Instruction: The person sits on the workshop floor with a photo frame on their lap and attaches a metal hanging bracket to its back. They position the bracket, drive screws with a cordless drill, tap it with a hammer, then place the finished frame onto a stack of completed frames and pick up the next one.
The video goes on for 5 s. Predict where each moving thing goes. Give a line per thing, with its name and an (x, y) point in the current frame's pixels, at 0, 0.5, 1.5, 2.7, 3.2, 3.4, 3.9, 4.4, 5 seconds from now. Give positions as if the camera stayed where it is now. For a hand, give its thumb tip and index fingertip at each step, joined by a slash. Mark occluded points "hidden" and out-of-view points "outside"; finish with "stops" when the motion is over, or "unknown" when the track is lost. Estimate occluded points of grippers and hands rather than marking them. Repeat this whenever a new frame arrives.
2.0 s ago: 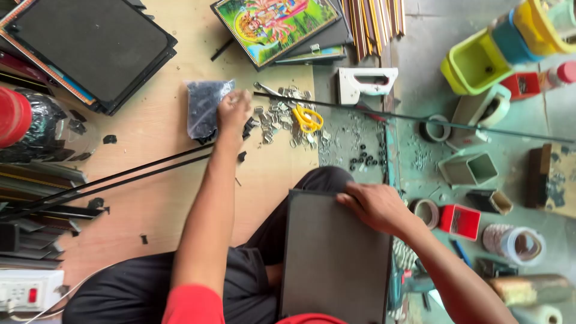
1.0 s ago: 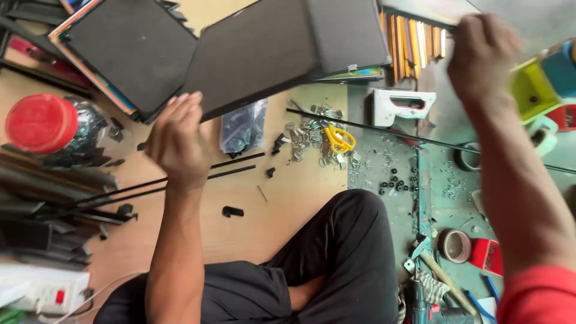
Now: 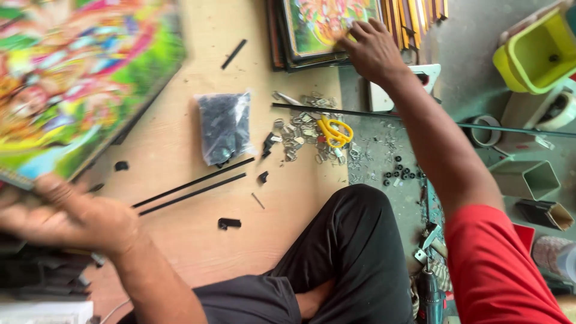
black-edged deity photo frame: (76, 76) (377, 281) (341, 316) (344, 308) (351, 300) (347, 301) (342, 303) (341, 305) (334, 302)
small silver screw: hidden hidden hidden hidden hidden hidden (449, 221) (413, 258) (396, 252)
left hand: (42, 179)/(13, 176) (278, 228)/(270, 226) (401, 291)/(391, 243) (393, 265)/(399, 247) (395, 268)/(400, 244) (395, 267)/(399, 245) (397, 265)/(398, 247) stops
right hand: (350, 50)/(336, 42) (424, 193)/(394, 160) (397, 210)/(400, 202) (417, 245)/(416, 241) (444, 185)/(448, 179) (444, 183)/(449, 182) (458, 224)/(452, 217) (425, 252)/(420, 249) (399, 256)/(401, 254)

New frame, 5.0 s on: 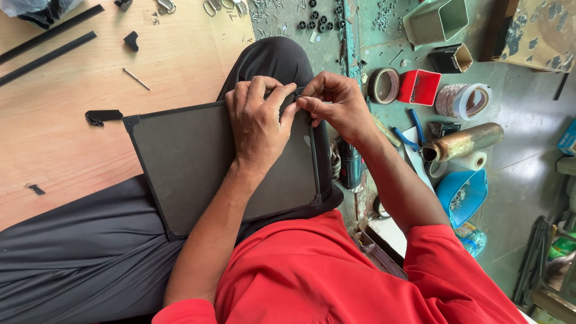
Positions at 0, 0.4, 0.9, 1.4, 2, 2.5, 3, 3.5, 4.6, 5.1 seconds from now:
black-edged deity photo frame: (225, 164) (224, 165) (222, 164) (219, 164) (220, 165) (223, 166) (220, 162) (222, 162) (227, 168) (236, 121)
cordless drill: (351, 166) (351, 166) (351, 166) (351, 166) (378, 144) (385, 121) (374, 109) (346, 114) (378, 130) (349, 182)
round black rubber foot: (298, 99) (297, 98) (296, 101) (294, 104) (294, 104) (297, 104) (298, 103) (291, 102) (297, 101) (244, 109)
small silver screw: (298, 97) (298, 96) (297, 99) (296, 102) (295, 102) (298, 103) (299, 102) (290, 101) (173, 118) (173, 118)
left hand: (297, 107)/(293, 86) (295, 107)/(292, 87) (296, 107)/(293, 89) (296, 108)/(297, 96) (295, 109)/(297, 93) (296, 108)/(300, 95) (297, 105)/(300, 98) (295, 106)/(293, 94) (305, 113)/(292, 88) (191, 17)/(168, 8)
right hand: (301, 101)/(304, 99) (305, 99)/(304, 97) (302, 101)/(307, 98) (376, 152)/(370, 134) (375, 169)/(384, 137) (388, 150)/(386, 127) (379, 139)/(384, 117) (376, 130)/(375, 103) (373, 145)/(377, 126) (360, 186)/(358, 162)

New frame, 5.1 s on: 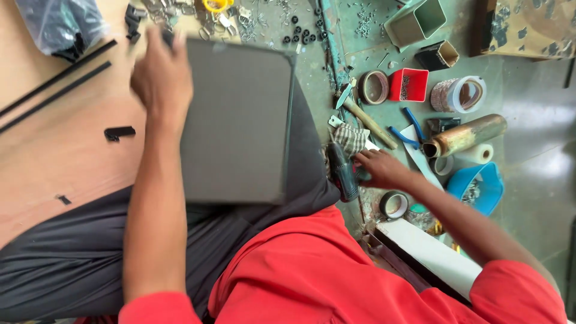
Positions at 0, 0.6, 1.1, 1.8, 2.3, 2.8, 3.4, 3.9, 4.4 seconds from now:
black-edged deity photo frame: (229, 121) (243, 151) (252, 165) (247, 161) (247, 159) (245, 161) stops
round black rubber foot: (232, 106) (173, 119) stops
round black rubber foot: hidden hidden (278, 96) (275, 86) stops
small silver screw: hidden hidden hidden hidden hidden hidden (320, 60) (284, 82) (273, 83)
left hand: (181, 35)/(162, 31) (178, 122)/(148, 107) (274, 109)/(258, 64) (273, 94)/(266, 78) (274, 95)/(267, 78) (271, 94)/(264, 77) stops
right hand: (361, 178)/(355, 154) (274, 37)/(275, 32) (284, 96)/(279, 89) (410, 67)/(413, 67) (403, 87)/(403, 83) (313, 56)/(314, 51) (319, 47)/(318, 46) (289, 76)/(289, 77) (277, 84)/(283, 83)

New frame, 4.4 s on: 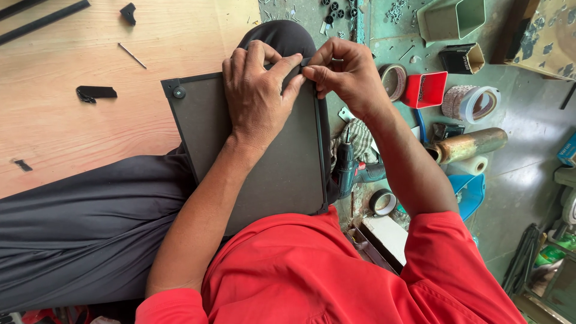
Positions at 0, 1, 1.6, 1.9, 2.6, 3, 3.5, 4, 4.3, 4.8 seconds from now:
black-edged deity photo frame: (252, 148) (246, 147) (248, 144) (245, 141) (247, 137) (247, 134) (247, 134) (246, 145) (254, 98) (262, 125)
cordless drill: (347, 168) (342, 165) (391, 105) (386, 87) (371, 79) (359, 69) (368, 77) (379, 133) (344, 210) (347, 199)
steel ruler: (347, 115) (347, 115) (347, 115) (347, 115) (347, 115) (347, 115) (347, 115) (347, 115) (347, 115) (377, 152)
round black rubber foot: (303, 69) (305, 70) (311, 71) (312, 76) (315, 75) (316, 75) (316, 76) (305, 67) (309, 95) (315, 142)
left hand: (301, 78)/(296, 56) (300, 77)/(299, 66) (303, 77)/(300, 68) (301, 74)/(305, 65) (304, 72)/(301, 63) (303, 73)/(299, 61) (305, 72)/(300, 62) (307, 74)/(298, 56) outside/(191, 4) (207, 193)/(200, 191)
right hand: (307, 70)/(313, 70) (352, 187)/(355, 154) (391, 130)/(390, 108) (387, 121)/(388, 91) (404, 114)/(395, 64) (390, 107)/(391, 69) (401, 112)/(398, 70) (371, 145)/(380, 132) (356, 197)/(354, 187) (365, 160)/(375, 146)

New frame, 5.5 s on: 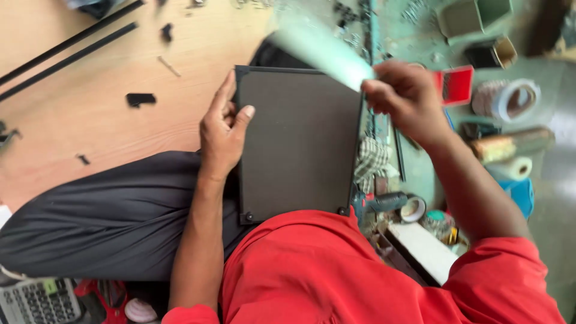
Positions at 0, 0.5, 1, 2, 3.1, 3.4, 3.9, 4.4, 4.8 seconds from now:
black-edged deity photo frame: (299, 144) (289, 138) (292, 137) (293, 145) (293, 143) (292, 139) (297, 137) (296, 133) (293, 137)
steel ruler: (333, 59) (354, 88) (324, 84) (323, 82) (322, 89) (320, 83) (317, 77) (317, 71) (318, 76)
long thin nail: (415, 52) (415, 52) (415, 52) (415, 52) (415, 52) (408, 46) (390, 32) (312, 67) (310, 75)
left hand: (250, 110)/(228, 72) (210, 97)/(221, 87) (227, 101)/(231, 93) (252, 90)/(230, 87) (253, 92)/(225, 89) (252, 89)/(226, 87) (258, 86)/(228, 82) (260, 85)/(231, 80) (257, 87)/(227, 85)
right hand: (370, 84)/(367, 82) (323, 92)/(317, 93) (388, 74)/(382, 65) (374, 86)/(377, 80) (417, 55)/(417, 53) (411, 55)/(417, 53) (407, 35)/(401, 29) (319, 67)/(310, 59) (314, 77)/(314, 67)

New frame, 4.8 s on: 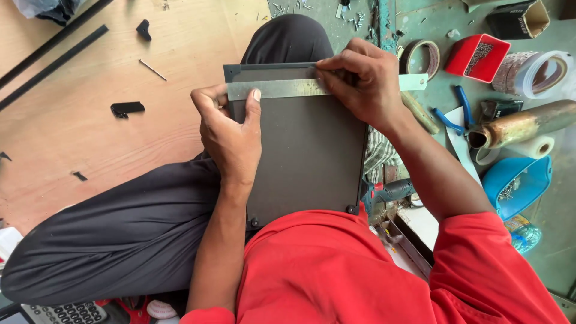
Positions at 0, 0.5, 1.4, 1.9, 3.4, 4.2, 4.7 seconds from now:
steel ruler: (324, 86) (326, 88) (328, 88) (297, 97) (84, 109) stops
long thin nail: (317, 74) (313, 75) (313, 75) (293, 92) (216, 111) (278, 68) (314, 43)
metal hanging bracket: hidden hidden hidden hidden (206, 123) (314, 135) (297, 65)
left hand: (257, 93)/(223, 94) (259, 93)/(226, 94) (259, 93)/(227, 92) (229, 94)/(213, 89) (197, 134)/(186, 126) (308, 161)/(315, 159) (280, 78)/(280, 59)
right hand: (321, 77)/(320, 66) (316, 76)/(319, 67) (315, 76)/(322, 73) (303, 94)/(301, 91) (222, 124)/(217, 123) (324, 136)/(316, 137) (304, 65)/(306, 54)

